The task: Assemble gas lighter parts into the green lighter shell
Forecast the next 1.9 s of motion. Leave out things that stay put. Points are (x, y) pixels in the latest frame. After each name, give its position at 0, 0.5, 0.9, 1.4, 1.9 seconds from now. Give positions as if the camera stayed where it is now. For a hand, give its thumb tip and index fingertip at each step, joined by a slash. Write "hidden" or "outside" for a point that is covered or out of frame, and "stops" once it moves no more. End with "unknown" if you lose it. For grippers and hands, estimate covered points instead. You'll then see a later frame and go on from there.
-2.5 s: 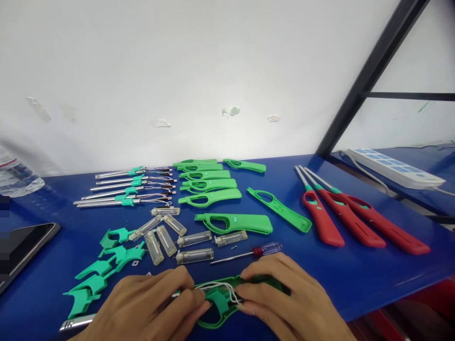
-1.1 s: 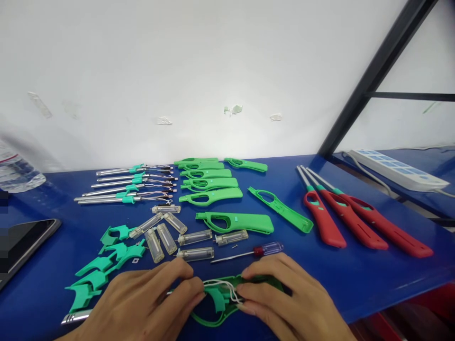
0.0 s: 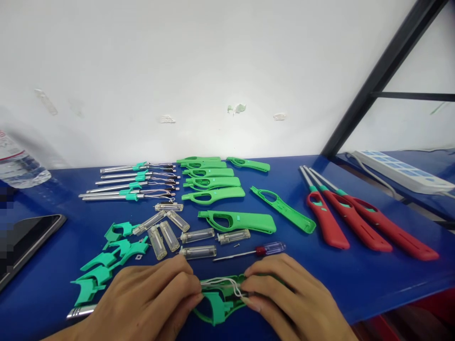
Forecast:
left hand: (187, 285)/(198, 301) (191, 285)/(202, 293) (192, 285)/(203, 290) (195, 283)/(200, 289) (197, 281)/(202, 285)

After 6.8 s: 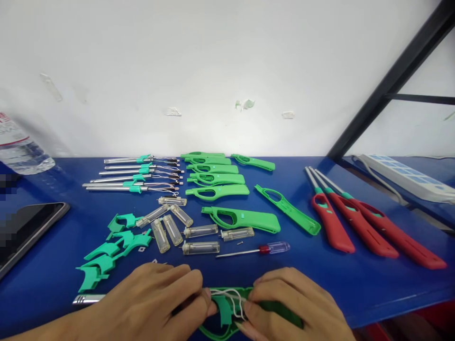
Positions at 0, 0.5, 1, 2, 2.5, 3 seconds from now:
green lighter shell half with teal trigger: (240, 309) (241, 303) (242, 296) (243, 299) stops
metal nozzle tube with teal collar and wires: (152, 296) (154, 293) (155, 290) (160, 290) stops

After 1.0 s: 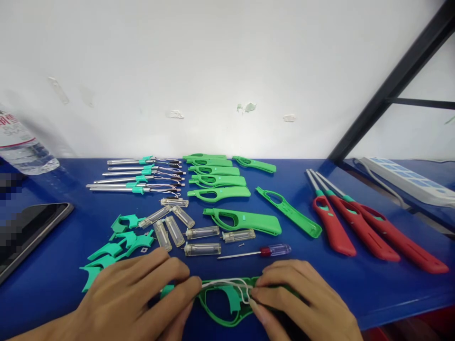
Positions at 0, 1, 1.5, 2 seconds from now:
left hand: (170, 286)/(197, 288) (192, 295)/(211, 289) (178, 282)/(213, 292) (192, 296)/(211, 290)

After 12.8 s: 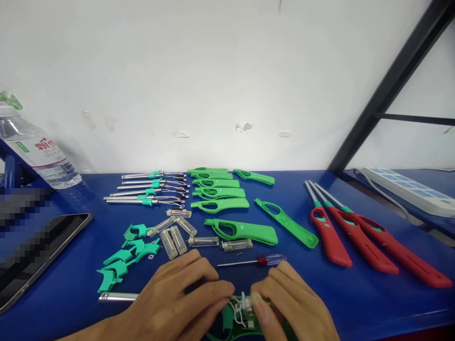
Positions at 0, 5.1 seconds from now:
left hand: (213, 279)/(236, 293) (208, 293)/(227, 301)

